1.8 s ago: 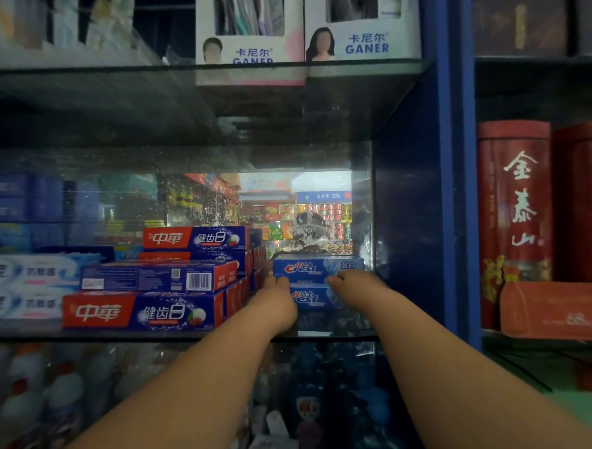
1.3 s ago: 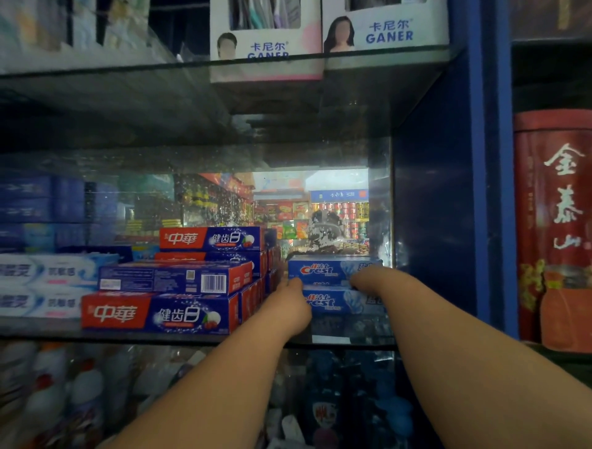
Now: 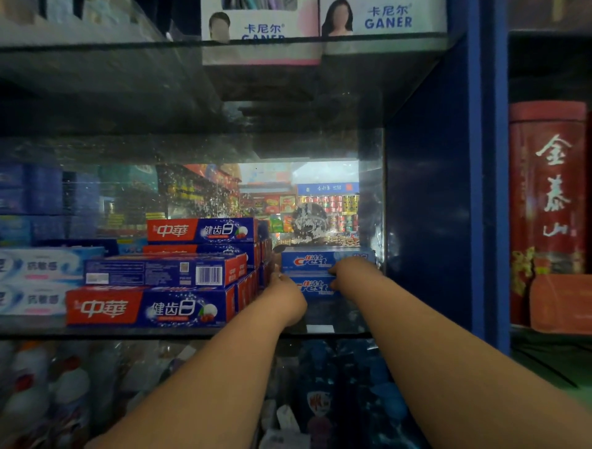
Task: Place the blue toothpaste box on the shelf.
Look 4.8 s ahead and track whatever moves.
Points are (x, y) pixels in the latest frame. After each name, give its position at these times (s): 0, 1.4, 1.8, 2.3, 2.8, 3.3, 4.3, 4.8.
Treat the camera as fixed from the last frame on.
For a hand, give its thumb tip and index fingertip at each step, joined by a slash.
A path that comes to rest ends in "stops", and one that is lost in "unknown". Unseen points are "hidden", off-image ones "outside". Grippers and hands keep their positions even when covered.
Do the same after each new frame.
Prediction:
blue Crest toothpaste box: hidden outside outside outside outside outside (296, 250) (336, 256)
blue Crest toothpaste box: hidden outside outside outside outside outside (273, 305) (337, 284)
left hand: (295, 297)/(279, 272) outside unknown
right hand: (333, 287)/(335, 274) outside outside unknown

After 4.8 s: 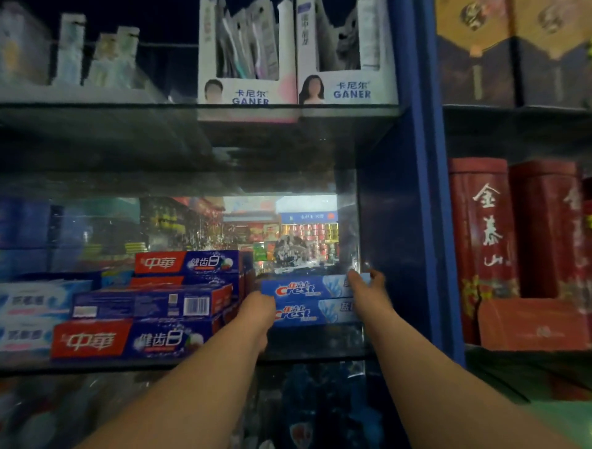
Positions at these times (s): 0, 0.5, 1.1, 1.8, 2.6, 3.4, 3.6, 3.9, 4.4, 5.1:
blue Crest toothpaste box: (314, 286) (310, 282) (310, 297) (309, 291) (301, 296) stops
left hand: (273, 300)/(278, 299) (261, 297)/(260, 267) (277, 310)/(270, 297) (270, 305)/(264, 295) (276, 304)/(281, 271) outside outside unknown
right hand: (348, 271)/(362, 271) (349, 282)/(365, 263) (354, 300)/(352, 296) (337, 300)/(349, 292) (321, 298)/(311, 271) outside outside outside outside outside

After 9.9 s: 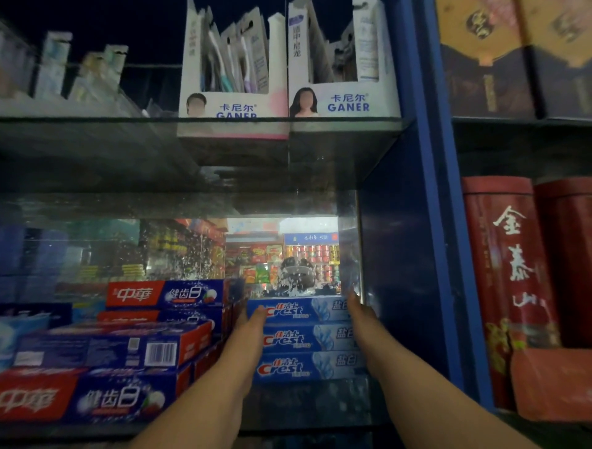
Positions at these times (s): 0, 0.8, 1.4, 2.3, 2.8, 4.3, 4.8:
blue Crest toothpaste box: (308, 365) (307, 365) (306, 365) (311, 383) stops
blue Crest toothpaste box: (307, 337) (308, 337) (306, 337) (312, 350) stops
left hand: (263, 307)/(267, 307) (251, 295)/(272, 317) (249, 296)/(272, 317) (245, 310)/(261, 327) (250, 327)/(259, 312) (254, 326)/(238, 296) (106, 407)/(104, 349)
right hand: (352, 290)/(341, 311) (367, 285)/(340, 313) (365, 285)/(338, 316) (382, 290)/(350, 323) (362, 317)/(358, 312) (353, 317)/(378, 295) (179, 381)/(208, 318)

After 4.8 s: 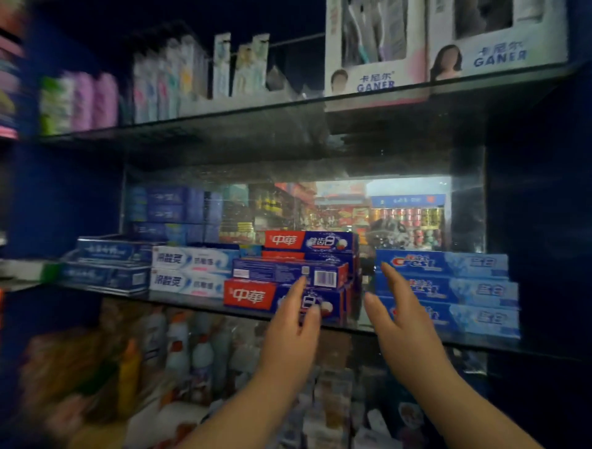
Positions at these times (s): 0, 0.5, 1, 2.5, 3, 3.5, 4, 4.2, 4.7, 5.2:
red and blue Zhonghua toothpaste box: (287, 273) (284, 272) (283, 270) (304, 248) (307, 241) (296, 255) (297, 266) (299, 266) (293, 264) (291, 265)
left hand: (316, 300)/(305, 268) (239, 253)/(236, 255) (230, 267)/(229, 264) (268, 238)/(269, 248) (263, 229)/(269, 241) (255, 250)/(255, 251) (259, 253)/(261, 247) (260, 253)/(264, 252) (255, 251)/(251, 234) (241, 279)/(245, 267)
right hand: (363, 290)/(375, 253) (313, 265)/(333, 245) (326, 280)/(331, 274) (337, 243)/(343, 248) (343, 233)/(346, 240) (337, 247)/(345, 246) (329, 258)/(343, 244) (334, 262)/(346, 250) (322, 256)/(341, 253) (317, 293)/(330, 279)

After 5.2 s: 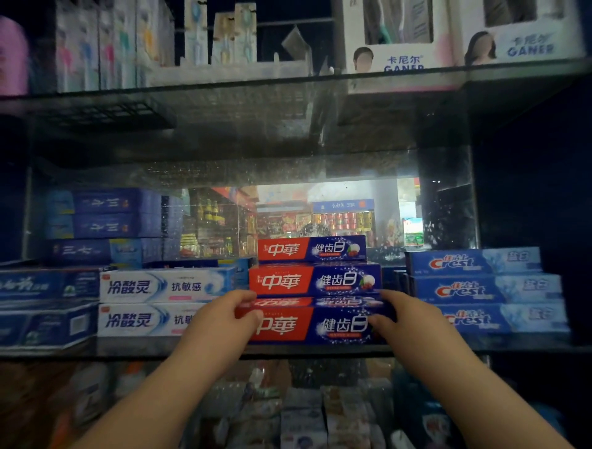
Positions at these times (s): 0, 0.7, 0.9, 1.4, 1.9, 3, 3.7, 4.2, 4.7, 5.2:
left hand: (260, 307)/(257, 289) (270, 235)/(270, 229) (264, 238)/(263, 225) (275, 283)/(265, 266) (270, 282)/(274, 275) (273, 287)/(262, 271) (119, 301)/(115, 296) (160, 306)/(126, 285) (155, 309)/(128, 287) (155, 311)/(129, 289)
right hand: (368, 312)/(372, 292) (361, 242)/(367, 228) (363, 243)/(379, 219) (355, 276)/(363, 273) (369, 262)/(359, 278) (376, 267)/(364, 279) (177, 283)/(228, 262) (188, 273)/(190, 241) (202, 272)/(202, 262) (204, 273)/(201, 252)

